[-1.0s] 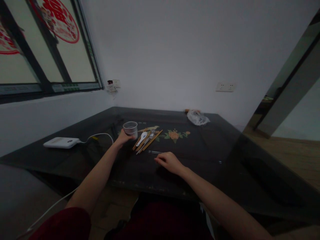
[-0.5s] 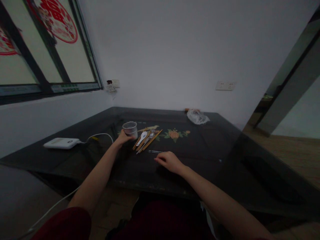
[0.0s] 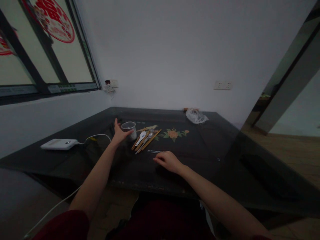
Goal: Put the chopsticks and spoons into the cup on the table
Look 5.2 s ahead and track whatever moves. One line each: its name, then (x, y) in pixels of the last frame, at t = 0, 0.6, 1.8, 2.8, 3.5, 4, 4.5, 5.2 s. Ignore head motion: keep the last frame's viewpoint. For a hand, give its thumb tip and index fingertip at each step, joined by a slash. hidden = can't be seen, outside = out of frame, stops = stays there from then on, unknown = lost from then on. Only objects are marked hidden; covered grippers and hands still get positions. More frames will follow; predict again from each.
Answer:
right hand: (154, 160)/(156, 164) (171, 138)/(170, 147) (173, 144)/(174, 152) stops

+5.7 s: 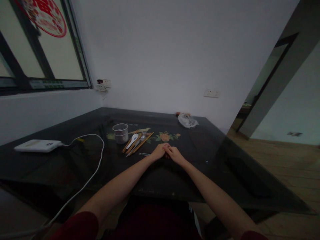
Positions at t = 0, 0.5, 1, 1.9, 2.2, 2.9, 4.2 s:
left hand: (170, 146)/(171, 151) (169, 146)/(171, 151) (169, 146)/(171, 151) (169, 146)/(171, 151) (169, 145)/(171, 151) (170, 146)/(171, 151) (166, 138)/(168, 141)

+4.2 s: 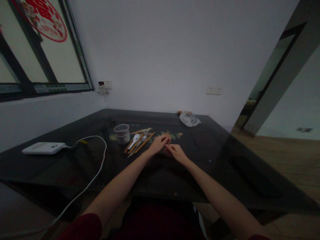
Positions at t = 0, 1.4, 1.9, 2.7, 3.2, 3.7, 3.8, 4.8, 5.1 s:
bunch of chopsticks and spoons: (138, 143) (142, 141) (145, 140) (158, 148) (176, 154) (180, 156) (180, 156) (182, 157) (182, 158)
left hand: (168, 137)/(169, 141) (145, 134)/(145, 134) unknown
right hand: (166, 145)/(166, 153) (144, 147)/(144, 139) (143, 146)/(143, 140) (159, 150)/(157, 144) (179, 155)/(175, 150) (182, 155)/(179, 151) (183, 154)/(179, 151) (184, 154)/(181, 152) (183, 154)/(183, 153)

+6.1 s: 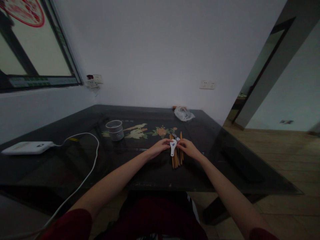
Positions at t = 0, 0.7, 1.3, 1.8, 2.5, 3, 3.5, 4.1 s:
clear plastic cup: (115, 130) (115, 130) (115, 130) (116, 129) (132, 130) (158, 131) (160, 134) (162, 138)
left hand: (170, 148)/(174, 142) (158, 127)/(159, 124) (100, 125)/(103, 124) (111, 128)/(113, 129) (128, 132)/(130, 130) (154, 135)/(155, 130) (154, 138)/(157, 133) (156, 140)/(159, 135)
right hand: (177, 145)/(176, 148) (179, 138)/(178, 138) (135, 136)/(134, 130) (117, 140)/(119, 130) (135, 137)/(133, 131) (162, 140)/(160, 130) (163, 142)/(163, 133) (164, 143)/(166, 136)

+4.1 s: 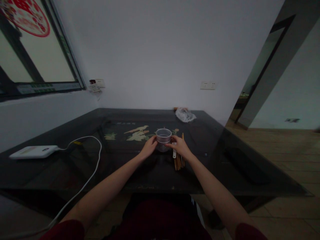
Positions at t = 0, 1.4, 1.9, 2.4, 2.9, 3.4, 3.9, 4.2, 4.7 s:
pair of wooden chopsticks: hidden hidden hidden (184, 150) (184, 150) (184, 148) (188, 150) (190, 151) (189, 145)
left hand: (158, 141)/(160, 137) (158, 143)/(160, 138) (158, 142)/(160, 137) (154, 136)/(154, 129) (170, 156)/(176, 153) (183, 182)/(191, 176) stops
right hand: (166, 145)/(168, 138) (166, 147)/(168, 139) (167, 147)/(168, 138) (175, 142)/(175, 135) (185, 139)/(187, 136) (182, 144)/(184, 139) (186, 146)/(187, 138) (186, 147)/(188, 139) (187, 142)/(189, 134)

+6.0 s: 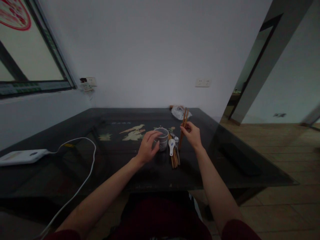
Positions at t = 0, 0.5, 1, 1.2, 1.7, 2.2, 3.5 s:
pair of wooden chopsticks: (183, 128) (183, 128) (182, 127) (187, 122) (160, 112) (160, 124) (161, 125)
left hand: (159, 143)/(161, 134) (163, 146)/(155, 131) (163, 146)/(157, 134) stops
right hand: (181, 127)/(181, 126) (180, 127)/(182, 126) (183, 125)/(183, 125) (188, 121)/(189, 120) (169, 111)/(169, 111) (161, 124)/(161, 124) (161, 123)/(162, 126)

